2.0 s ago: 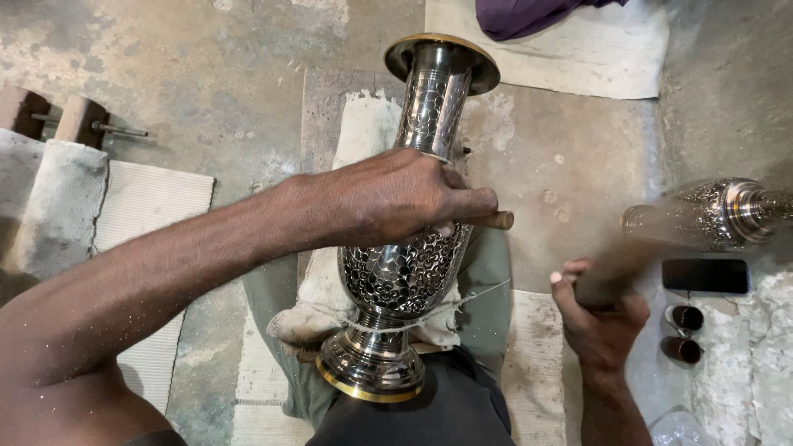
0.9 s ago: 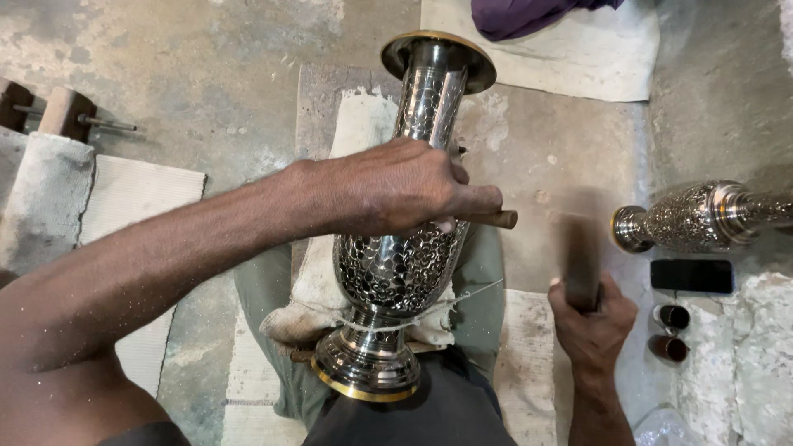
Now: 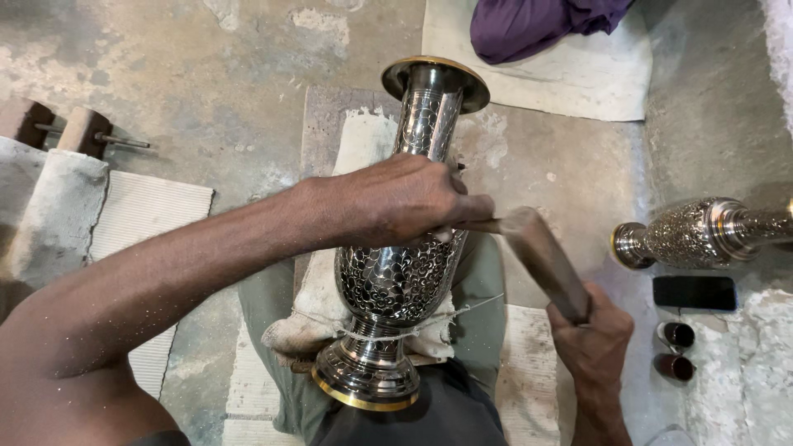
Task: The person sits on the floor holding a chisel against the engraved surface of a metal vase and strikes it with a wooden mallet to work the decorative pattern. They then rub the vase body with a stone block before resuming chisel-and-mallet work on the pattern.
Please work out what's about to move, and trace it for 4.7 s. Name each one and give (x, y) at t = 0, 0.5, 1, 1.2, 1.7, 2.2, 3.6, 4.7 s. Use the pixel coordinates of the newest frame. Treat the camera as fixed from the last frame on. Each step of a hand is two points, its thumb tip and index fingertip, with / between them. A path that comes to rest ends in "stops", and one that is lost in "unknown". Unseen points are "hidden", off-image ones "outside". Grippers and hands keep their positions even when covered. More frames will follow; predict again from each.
wooden mallet stick: (545, 264) (630, 226) (645, 156) (607, 138) (476, 120) (451, 135) (453, 142) (492, 53)
small engraving chisel: (478, 225) (465, 194) (420, 158) (410, 170) (405, 169) (408, 174) (413, 182) (412, 147)
left hand: (467, 224)/(502, 208) (453, 212)/(472, 183) (425, 187)/(424, 154) (415, 200)/(404, 163) (408, 196)/(401, 146) (412, 197)/(409, 143) (413, 203)/(416, 164) (423, 185)/(413, 134)
right hand: (553, 295)/(566, 292) (554, 286)/(561, 268) (555, 254)/(573, 242) (560, 222)/(577, 214) (547, 176)/(564, 160) (539, 160)/(543, 146) (540, 160)/(541, 140) (530, 145)/(542, 130)

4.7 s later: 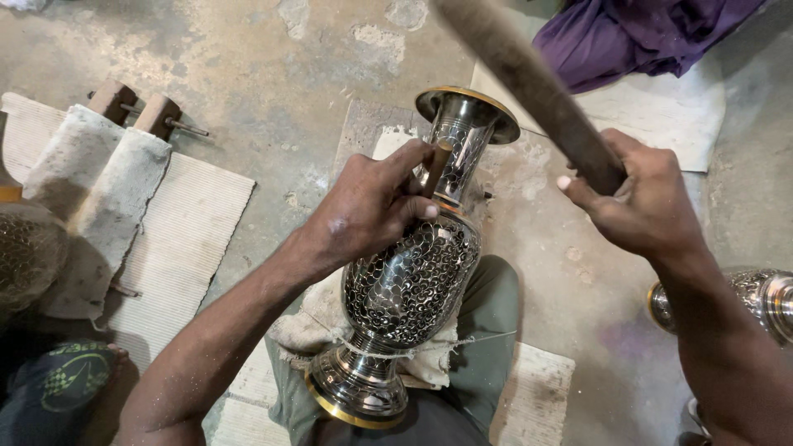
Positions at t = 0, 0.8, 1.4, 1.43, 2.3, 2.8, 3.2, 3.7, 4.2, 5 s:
wooden mallet stick: (533, 89) (482, 128) (479, 135) (482, 127) (505, 137) (584, 140) (623, 140) (539, 184) (674, 226) (677, 125)
small engraving chisel: (434, 172) (432, 167) (432, 172) (434, 170) (431, 180) (474, 206) (469, 202) (451, 185) (369, 211) (426, 234)
left hand: (439, 211)/(436, 160) (435, 204)/(433, 161) (438, 205)/(440, 162) (438, 205)/(439, 164) (429, 211)/(426, 183) (454, 228)/(474, 195) (446, 221)/(471, 185) (447, 199)/(465, 169) (384, 239)/(379, 200) (421, 265)/(429, 213)
right hand: (560, 186)/(575, 172) (563, 189)/(566, 171) (558, 196)/(560, 169) (556, 195)/(559, 170) (575, 203)/(570, 173) (568, 248)/(592, 220) (574, 242)/(590, 224) (570, 257)/(589, 217) (563, 267)/(571, 253) (566, 254)/(578, 245)

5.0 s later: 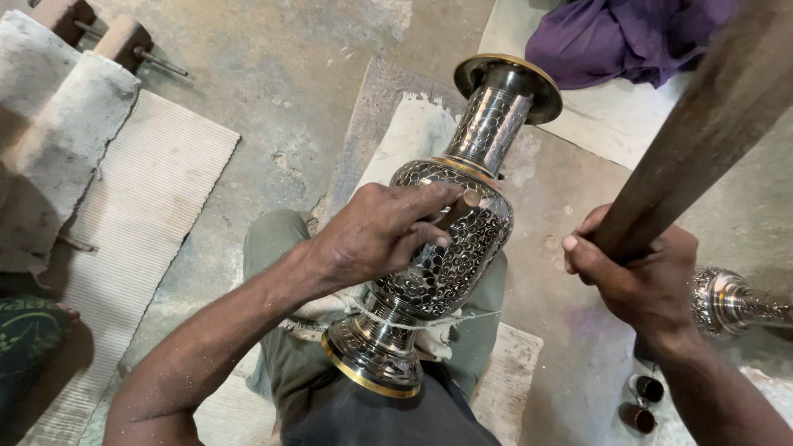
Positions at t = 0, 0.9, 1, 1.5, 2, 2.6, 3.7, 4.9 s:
wooden mallet stick: (700, 130) (616, 142) (539, 184) (601, 148) (541, 199) (696, 154) (513, 192) (511, 153)
small engraving chisel: (456, 209) (460, 215) (460, 215) (461, 218) (452, 214) (452, 204) (447, 210) (444, 186)
left hand: (445, 240)/(463, 189) (445, 240)/(472, 191) (442, 240)/(470, 195) (446, 240)/(472, 200) (452, 234)/(464, 205) (440, 234)/(457, 187) (443, 230)/(465, 191) (449, 213)/(450, 166)
right hand: (576, 241)/(588, 233) (582, 243)/(592, 234) (585, 242)/(602, 236) (587, 245)/(602, 231) (591, 238)/(606, 223) (578, 238)/(592, 220) (582, 231)/(597, 207) (582, 215)/(598, 192)

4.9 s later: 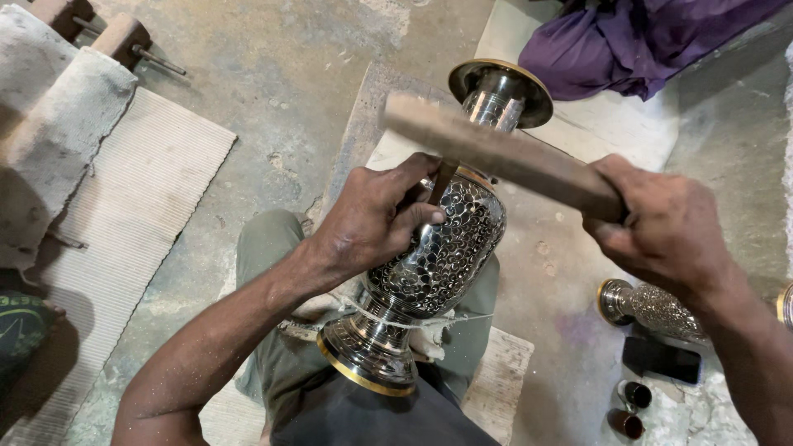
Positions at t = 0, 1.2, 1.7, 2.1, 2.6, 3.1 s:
wooden mallet stick: (506, 157) (503, 161) (523, 156) (536, 154) (625, 112) (572, 132)
small engraving chisel: (440, 186) (443, 193) (448, 188) (451, 175) (454, 178) (438, 182)
left hand: (444, 213)/(445, 167) (443, 218)/(456, 166) (446, 218)/(457, 172) (452, 213)/(463, 156) (449, 209)/(463, 157) (437, 210)/(447, 166)
right hand: (573, 218)/(589, 196) (580, 208)/(590, 183) (597, 204)/(598, 177) (597, 220)/(614, 183) (589, 224)/(607, 212) (573, 226)/(588, 212)

